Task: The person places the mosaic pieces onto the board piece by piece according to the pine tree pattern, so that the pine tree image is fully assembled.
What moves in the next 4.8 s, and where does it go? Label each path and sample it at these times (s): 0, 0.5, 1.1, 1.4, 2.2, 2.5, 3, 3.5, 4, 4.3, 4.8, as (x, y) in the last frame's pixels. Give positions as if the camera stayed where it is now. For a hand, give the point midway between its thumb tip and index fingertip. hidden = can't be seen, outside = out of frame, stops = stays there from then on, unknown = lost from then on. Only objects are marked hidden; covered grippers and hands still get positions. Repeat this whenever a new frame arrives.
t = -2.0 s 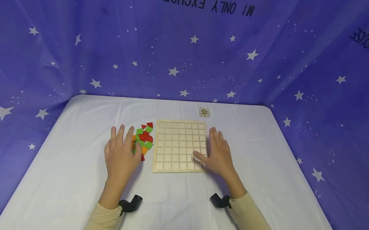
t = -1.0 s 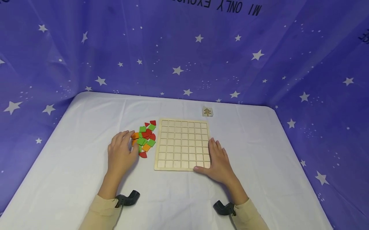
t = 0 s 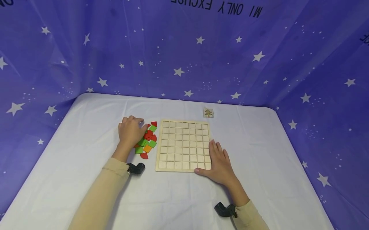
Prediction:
red triangle tile: (149, 125) (148, 125) (148, 125) (148, 125) (146, 122) (147, 119) (172, 121) (184, 125) stops
left hand: (143, 123) (143, 123) (146, 124) (146, 123) (143, 122) (146, 118) (174, 121) (185, 126) stops

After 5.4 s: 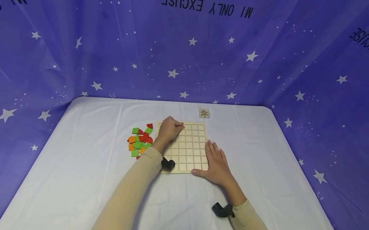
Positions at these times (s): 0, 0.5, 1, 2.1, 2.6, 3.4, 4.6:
left hand: (182, 126) (182, 127) (182, 126) (181, 126) (157, 119) (150, 125) (149, 123)

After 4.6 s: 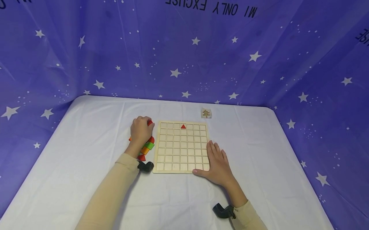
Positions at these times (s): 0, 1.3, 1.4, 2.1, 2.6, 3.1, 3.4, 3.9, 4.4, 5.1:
red quarter-circle tile: (150, 123) (177, 130) stops
left hand: (150, 122) (180, 132) (180, 132) (181, 132) (180, 131) (179, 131) (179, 132) (179, 132) (180, 132) (147, 123)

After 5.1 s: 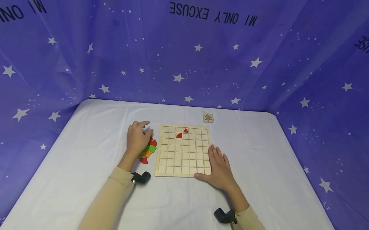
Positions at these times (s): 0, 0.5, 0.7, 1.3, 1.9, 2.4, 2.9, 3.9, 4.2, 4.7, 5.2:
green square tile: (150, 132) (150, 132) (150, 132) (150, 132) (151, 130) (152, 130) (153, 130) (176, 131) (186, 135) stops
left hand: (150, 126) (140, 130) (140, 131) (143, 129) (152, 130) (152, 129) (152, 129) (177, 131) (186, 135) (186, 139) (187, 139)

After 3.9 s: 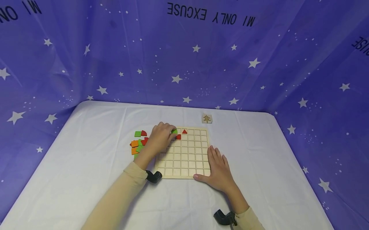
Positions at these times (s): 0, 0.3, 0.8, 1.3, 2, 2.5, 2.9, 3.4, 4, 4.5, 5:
green square tile: (175, 132) (185, 136) stops
left hand: (175, 133) (185, 137) (185, 140) (186, 140) (186, 140) (185, 141) (186, 139) stops

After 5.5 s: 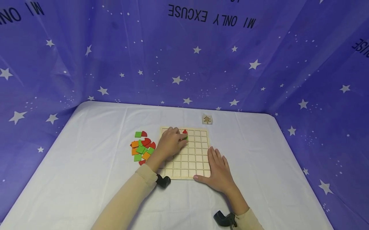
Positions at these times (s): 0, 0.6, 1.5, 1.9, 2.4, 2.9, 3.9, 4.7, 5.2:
left hand: (187, 139) (158, 145) (152, 144) (150, 142) (155, 141) (155, 140) (153, 140) (154, 140) (155, 136)

